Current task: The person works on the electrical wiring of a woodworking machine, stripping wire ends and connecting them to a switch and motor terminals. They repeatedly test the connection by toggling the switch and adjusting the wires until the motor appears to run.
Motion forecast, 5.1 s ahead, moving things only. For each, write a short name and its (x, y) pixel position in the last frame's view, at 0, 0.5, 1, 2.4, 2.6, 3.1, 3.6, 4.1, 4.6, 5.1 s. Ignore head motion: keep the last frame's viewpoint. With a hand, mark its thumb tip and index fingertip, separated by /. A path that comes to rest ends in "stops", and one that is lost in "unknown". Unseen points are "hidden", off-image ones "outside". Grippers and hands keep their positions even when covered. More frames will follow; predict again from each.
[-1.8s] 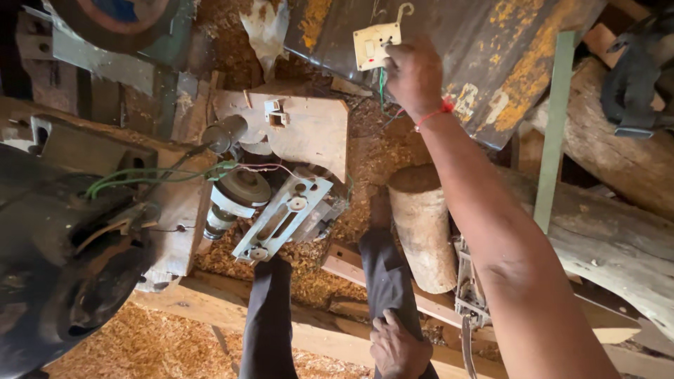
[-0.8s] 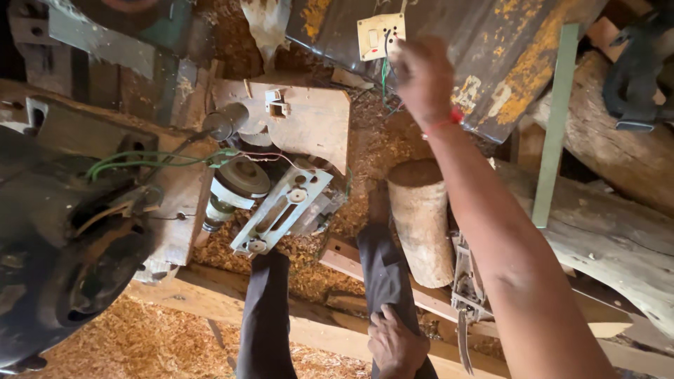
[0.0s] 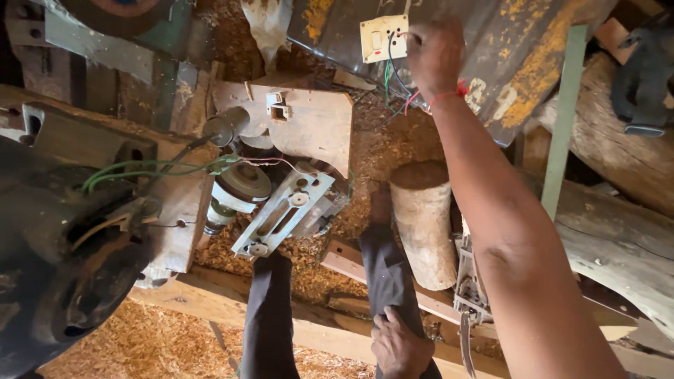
red and black wire pair: (403, 93) (405, 96) (405, 94) (419, 85) (419, 85) (402, 100) (407, 107) (417, 103) (420, 101) (422, 98)
left hand: (426, 340)/(384, 308) (425, 341)/(385, 310) (423, 341)/(386, 312) (414, 343)/(378, 314) (414, 347)/(378, 313) (414, 347)/(378, 316) (412, 347)/(375, 314) (414, 351)/(376, 315) (416, 348)/(382, 317) (420, 345)/(378, 315)
right hand: (412, 36)/(412, 37) (411, 37)/(415, 38) (413, 36)/(416, 37) (385, 106)/(383, 81) (394, 135)/(397, 125) (401, 73)/(413, 60) (419, 56)/(408, 27) (422, 39)/(424, 38) unknown

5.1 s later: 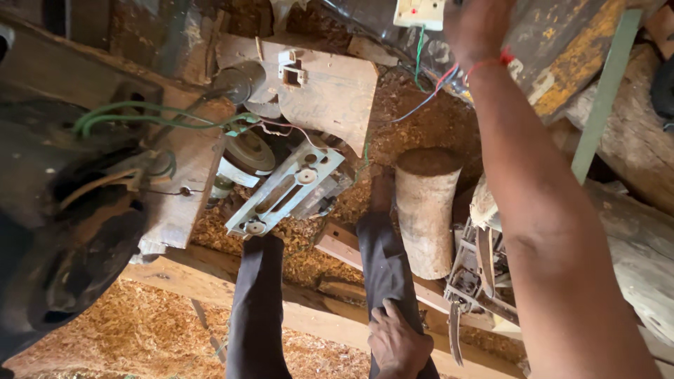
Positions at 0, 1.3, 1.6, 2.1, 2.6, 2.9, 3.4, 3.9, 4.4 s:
red and black wire pair: (447, 78) (439, 65) (426, 54) (413, 43) (408, 42) (417, 62) (423, 56) (428, 61) (434, 139)
left hand: (424, 334)/(382, 301) (392, 166)/(390, 178) (414, 52)/(413, 57) (418, 41)/(417, 57) (408, 31)/(410, 44) (395, 30)/(408, 33) (388, 12)/(400, 21) (397, 17)/(409, 31) (408, 151)/(410, 156)
right hand: outside/(472, 1) (474, 59)/(473, 48) (431, 64)/(433, 58) (446, 46)/outside (421, 44)/outside (418, 44)/outside (418, 41)/outside (410, 39)/outside (483, 97)/(495, 84)

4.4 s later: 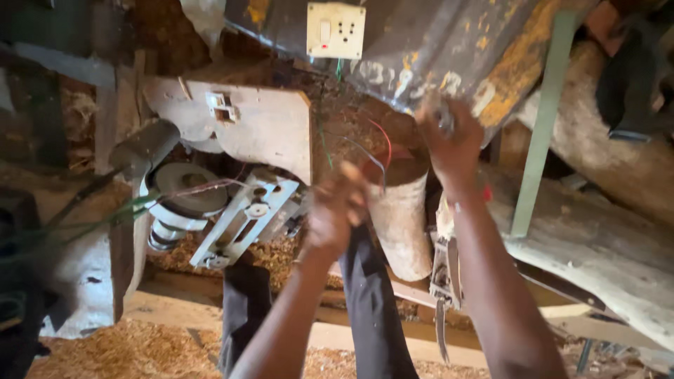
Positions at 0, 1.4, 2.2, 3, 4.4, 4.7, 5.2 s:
red and black wire pair: (381, 160) (386, 218) (381, 211) (383, 211) (390, 214) (392, 216) (407, 223)
left hand: (353, 177)/(358, 182) (308, 162)/(300, 156) (216, 78)/(208, 80) (212, 71)/(179, 45) (185, 50)/(163, 25) (189, 65)/(173, 48) (193, 53)/(178, 41)
right hand: (424, 109)/(436, 93) (373, 231)/(380, 219) (366, 225)/(374, 213) (369, 225)/(377, 212) (376, 228)/(384, 214) (377, 229)/(386, 215) (396, 234)/(405, 222)

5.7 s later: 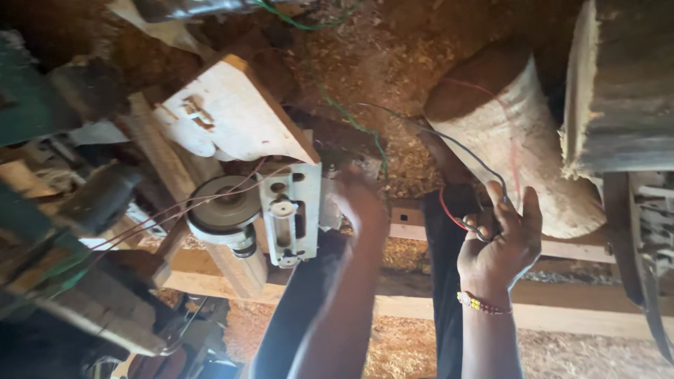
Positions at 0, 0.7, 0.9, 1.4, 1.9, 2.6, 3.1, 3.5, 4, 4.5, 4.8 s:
red and black wire pair: (505, 184) (504, 183) (503, 188) (514, 84) (513, 79) (469, 67) (387, 183) (377, 178) (436, 204) (456, 205) (461, 207)
green twisted wire: (371, 133) (371, 133) (371, 133) (369, 137) (360, 128) (431, 102) (376, 173) stops
left hand: (366, 169)/(353, 158) (352, 110)/(348, 106) (341, 94)/(349, 90) (341, 120)/(341, 104) (347, 127)/(345, 113) (355, 158)/(358, 146) (353, 145)/(361, 141) (360, 148)/(363, 147) (425, 217)/(432, 219) (399, 305)/(400, 297) (383, 317)/(383, 317)
right hand: (504, 205)/(530, 184) (518, 214)/(519, 191) (522, 218)/(519, 194) (549, 217)/(528, 169) (382, 198)/(384, 177) (419, 126)/(435, 103) (404, 187)/(406, 166) (384, 177)/(383, 153) (454, 232)/(439, 239) (472, 204)/(459, 211) (481, 202)/(465, 210)

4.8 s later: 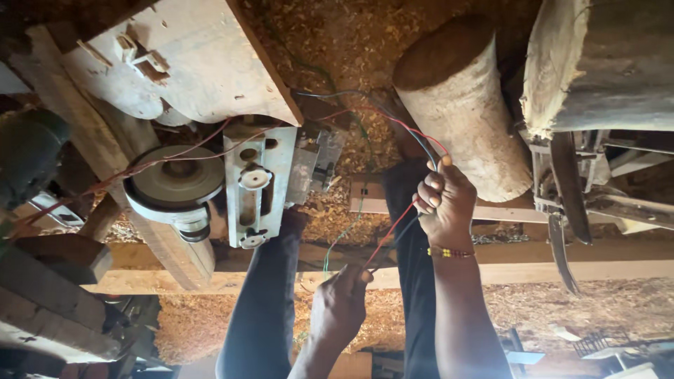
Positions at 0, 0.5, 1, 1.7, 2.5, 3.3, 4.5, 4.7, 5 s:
red and black wire pair: (434, 163) (419, 147) (452, 151) (448, 151) (425, 146) (398, 137) (395, 155) (399, 154) (402, 153)
left hand: (364, 277)/(363, 277) (353, 244)/(355, 246) (373, 261)/(382, 245) (346, 264)/(349, 268) (344, 250)/(333, 228) (327, 177)/(328, 165) (360, 184)/(359, 173) stops
right hand: (450, 158)/(435, 167) (426, 162)/(402, 160) (448, 157)/(432, 173) (445, 152)/(427, 170) (423, 160)/(420, 168) (415, 162)/(412, 150) (367, 189)/(365, 183) (368, 190)/(370, 186) (365, 189)/(370, 187)

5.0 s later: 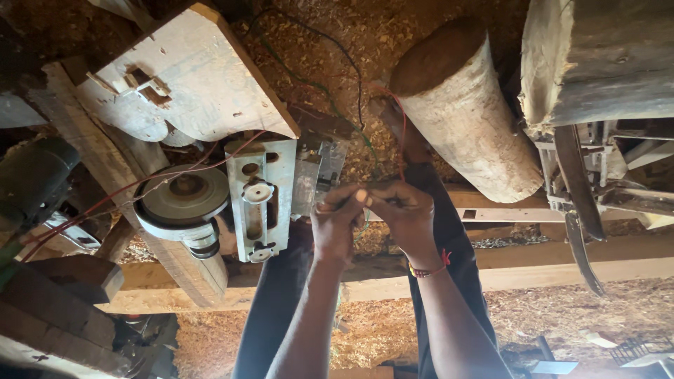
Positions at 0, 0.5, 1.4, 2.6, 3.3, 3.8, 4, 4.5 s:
red and black wire pair: (401, 163) (374, 183) (400, 168) (405, 179) (383, 172) (396, 179) (389, 177) (376, 186)
left hand: (362, 196)/(360, 188) (366, 203)/(370, 191) (361, 196)/(367, 191) (342, 213)/(340, 218) (352, 188)/(356, 183) (364, 107)/(369, 83) (353, 115)/(351, 100) (352, 119)/(348, 109)
right hand: (367, 199)/(372, 197) (384, 199)/(376, 207) (367, 203)/(370, 200) (357, 220)/(362, 220) (402, 188)/(404, 185) (380, 218)/(381, 218) (383, 243)/(371, 243) (401, 263)/(385, 264)

